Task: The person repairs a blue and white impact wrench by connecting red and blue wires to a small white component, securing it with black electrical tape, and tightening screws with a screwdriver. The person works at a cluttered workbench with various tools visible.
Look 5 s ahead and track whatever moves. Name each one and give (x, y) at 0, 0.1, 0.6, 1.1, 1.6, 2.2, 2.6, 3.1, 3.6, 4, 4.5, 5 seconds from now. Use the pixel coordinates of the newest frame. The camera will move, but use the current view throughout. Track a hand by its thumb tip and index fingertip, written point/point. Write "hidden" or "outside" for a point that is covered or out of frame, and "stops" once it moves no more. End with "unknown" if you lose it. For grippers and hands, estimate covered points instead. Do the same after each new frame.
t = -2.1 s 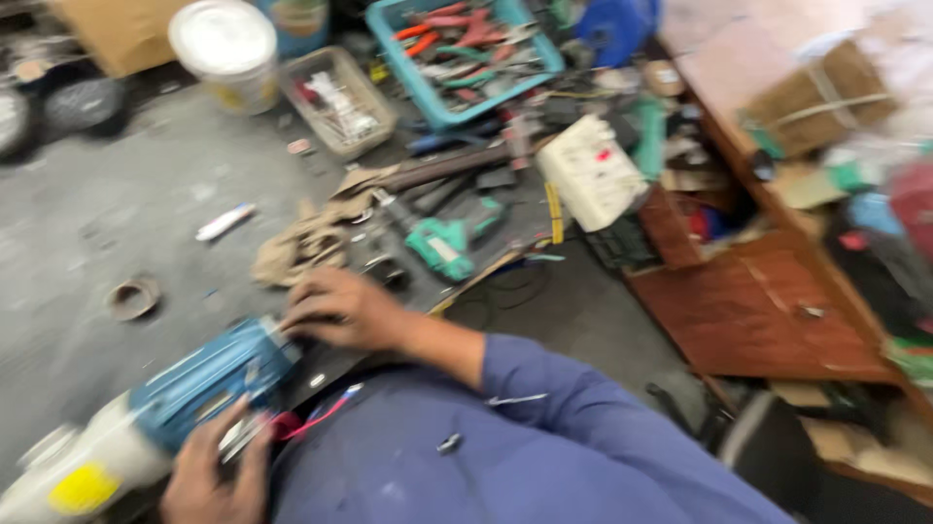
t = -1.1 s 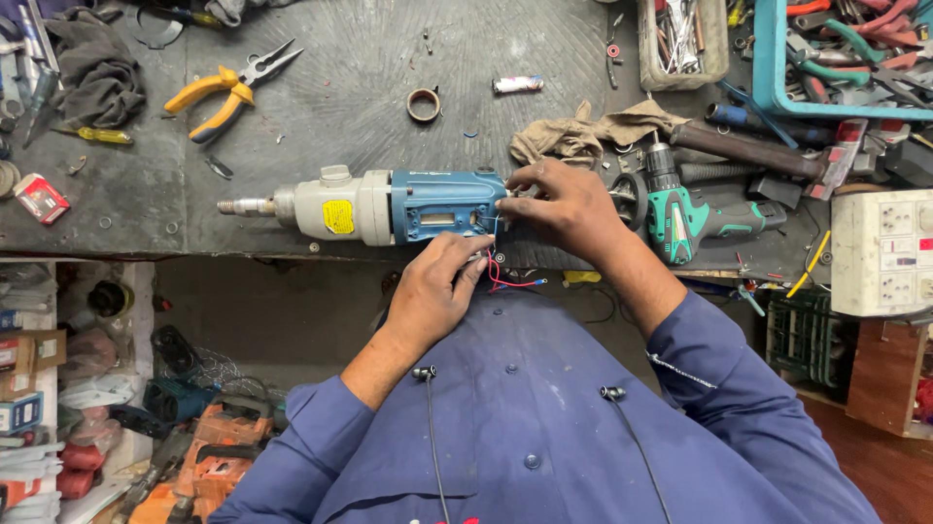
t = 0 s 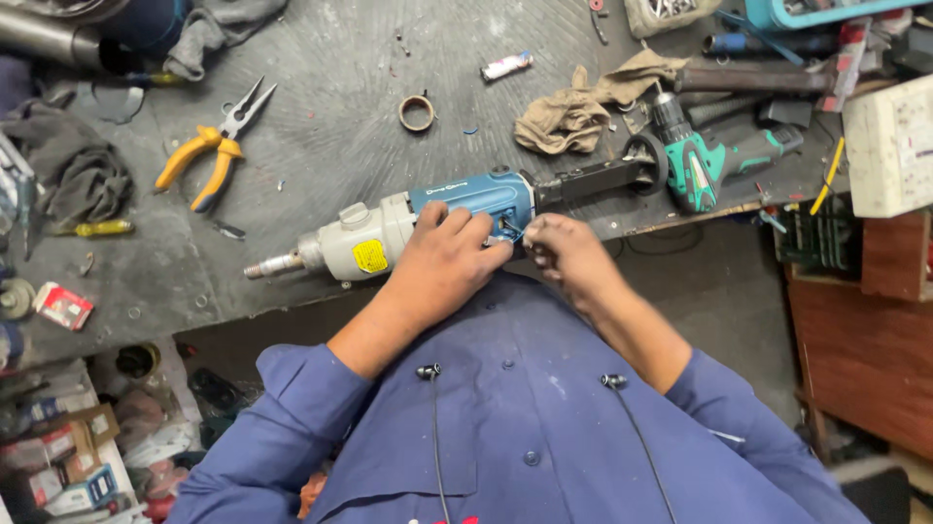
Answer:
thin blue wire: (513, 229) (517, 233) (528, 227) (532, 227) (526, 230) (527, 228) (521, 228) (524, 226) (522, 226) (525, 225) (527, 224) (518, 232)
left hand: (492, 261)/(499, 253) (492, 268)/(501, 254) (500, 265)/(512, 247) (507, 260)/(518, 243) (504, 261)/(514, 240) (502, 260)/(515, 238) (499, 259)/(513, 237) (493, 243)/(518, 202) stops
right hand: (529, 230)/(529, 239) (539, 232)/(538, 244) (552, 233)/(545, 220) (548, 224)/(544, 228) (545, 229)/(548, 217) (555, 228)/(543, 236) (538, 231)/(543, 225) (540, 231)/(534, 229) (529, 231)/(538, 225) (534, 229)/(529, 229) (540, 232)/(545, 224) (527, 234)/(522, 237)

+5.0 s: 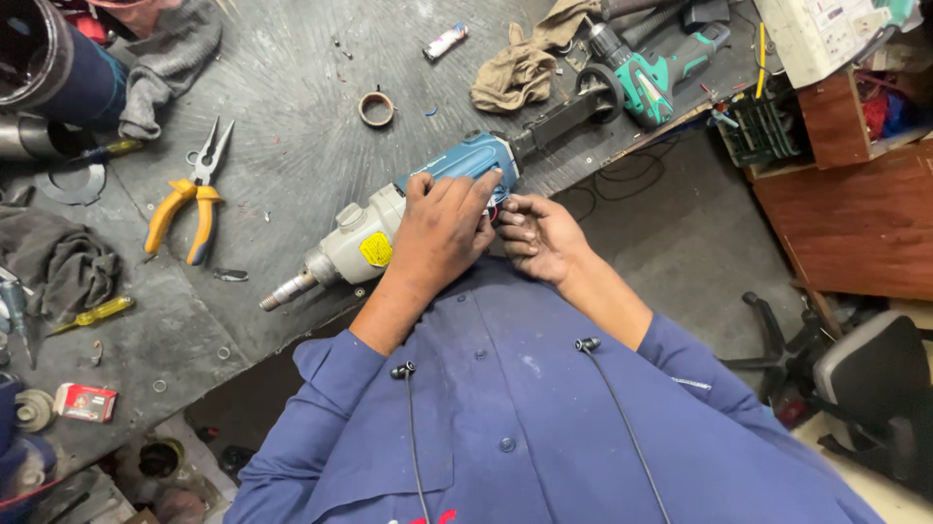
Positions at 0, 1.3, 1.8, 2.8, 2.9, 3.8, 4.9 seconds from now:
roll of black electrical tape: (376, 109) (376, 109) (376, 109) (376, 109) (376, 109) (376, 109) (358, 132)
small white switch with red wires: hidden (478, 218) (481, 232) hidden hidden (459, 189) (454, 172)
thin blue wire: (499, 204) (467, 207) hidden hidden hidden hidden hidden
left hand: (483, 216)/(495, 170) (475, 222)/(463, 203) (475, 239)/(459, 227) (469, 242)/(458, 231) (461, 252)/(447, 245) (451, 219)/(417, 155) (362, 151)/(350, 133)
right hand: (508, 203)/(504, 208) (479, 207)/(481, 203) (478, 221)/(478, 214) (485, 231)/(462, 225) (472, 228)/(456, 219) (474, 223)/(476, 201) (514, 191)/(513, 178)

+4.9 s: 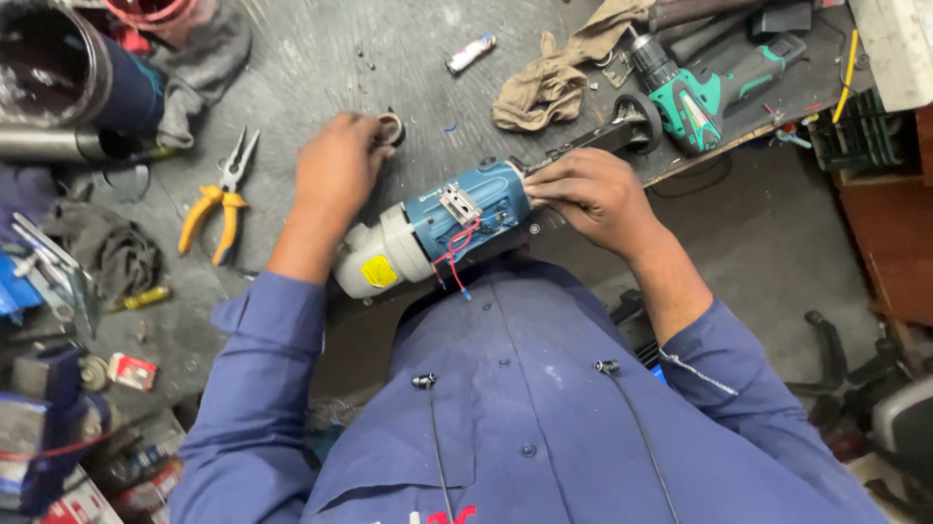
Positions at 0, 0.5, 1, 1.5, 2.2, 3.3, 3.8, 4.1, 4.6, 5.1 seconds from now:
roll of black electrical tape: (388, 131) (497, 257) (525, 266) (548, 282) (541, 291) (560, 251) (552, 271) (549, 269) (548, 251) (561, 283)
strip of black electrical tape: hidden hidden hidden hidden hidden hidden hidden (568, 242) (570, 227) (583, 256)
left hand: (392, 150)/(381, 131) (496, 281)/(486, 259) (518, 290)/(517, 273) (575, 315)/(541, 286) (557, 308)/(526, 299) (555, 255)/(549, 244) (560, 286)/(554, 226) (567, 272)/(554, 228) (557, 255)/(547, 233) (581, 297)/(550, 278)
right hand: (537, 205)/(535, 194) (540, 239)/(537, 227) (535, 244)/(512, 232) (567, 274)/(572, 264) (602, 269)/(606, 267) (571, 260)/(569, 234) (573, 265)/(574, 253) (590, 238)/(590, 228) (591, 234)/(596, 226) (606, 244)/(610, 236)

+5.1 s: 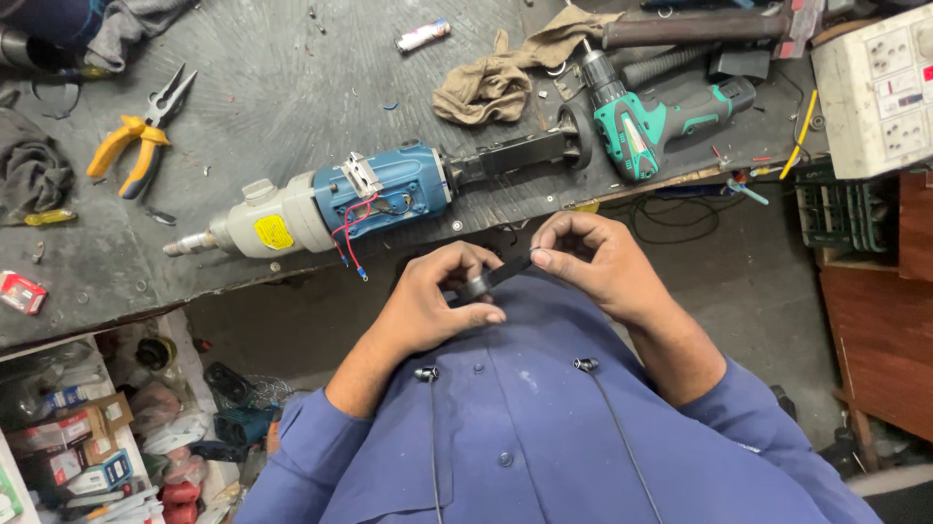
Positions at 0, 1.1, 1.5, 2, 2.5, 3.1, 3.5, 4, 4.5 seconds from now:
roll of black electrical tape: (475, 287) (490, 240) (494, 219) (471, 256) (477, 251) (501, 313) (593, 408) (529, 220) (480, 77)
strip of black electrical tape: (512, 266) hidden hidden hidden hidden hidden hidden hidden (412, 273)
left hand: (501, 308)/(474, 283) (501, 256)/(504, 252) (489, 238)/(498, 229) (445, 320)/(452, 303) (493, 290)/(475, 234) (500, 343)/(472, 334) (410, 310)/(364, 343) (432, 302)/(424, 263) (421, 309)/(411, 288)
right hand: (538, 260)/(544, 253) (548, 190)/(549, 193) (517, 242)/(494, 235) (498, 292)/(483, 265) (510, 286)/(486, 260) (509, 374)/(515, 332) (600, 405)/(632, 389) (483, 110)/(485, 86) (426, 289)/(420, 273)

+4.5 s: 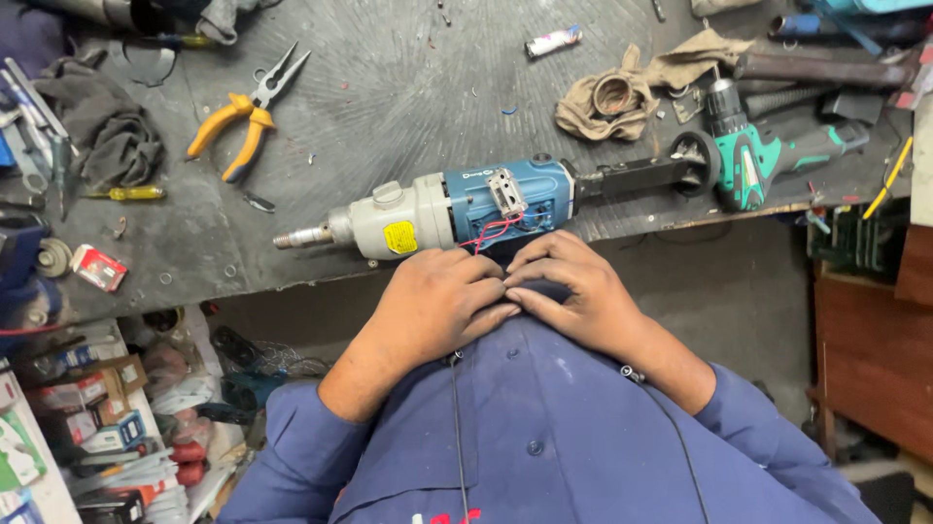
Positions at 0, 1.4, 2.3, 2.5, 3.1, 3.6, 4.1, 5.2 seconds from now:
small white switch with red wires: (506, 192) (506, 192) (506, 192) (506, 192) (506, 176) (526, 176) (505, 180) (505, 180)
strip of black electrical tape: (504, 278) (530, 233) hidden hidden (536, 230) (537, 215) (540, 221) (526, 185)
left hand: (512, 315)/(501, 293) (529, 242)/(521, 237) (510, 225)/(511, 211) (518, 227)/(517, 215) (531, 241)/(523, 227) (539, 219)/(533, 213) (532, 231)/(539, 221) (509, 210)/(510, 189)
right hand: (516, 295)/(513, 279) (548, 238)/(541, 222) (533, 203)/(532, 191) (539, 188)/(530, 174) (492, 181)/(470, 144) (508, 173)/(498, 125) (556, 245)/(549, 215) (526, 201)/(543, 171)

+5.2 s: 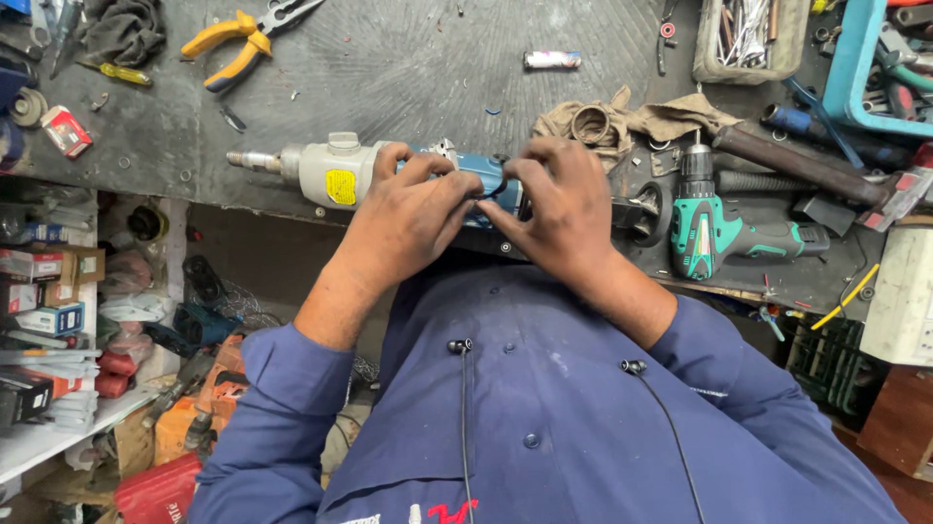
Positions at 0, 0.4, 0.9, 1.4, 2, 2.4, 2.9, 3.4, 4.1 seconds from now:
strip of black electrical tape: (493, 189) (475, 192) (486, 195) (509, 174) (498, 166) (496, 163) hidden hidden hidden
left hand: (470, 208)/(474, 187) (471, 202)/(467, 182) (473, 200)/(475, 181) (472, 194)/(503, 194) (476, 186)/(489, 178) (491, 165)/(490, 155) (469, 174)/(488, 168) (453, 172)/(469, 176) (465, 172)/(484, 167)
right hand: (489, 205)/(512, 181) (481, 208)/(486, 195) (489, 216)/(488, 198) (499, 192)/(499, 187) (487, 181)/(488, 169) (481, 176)/(488, 168) (484, 178)/(487, 171) (481, 186)/(484, 176) (484, 173)/(489, 166)

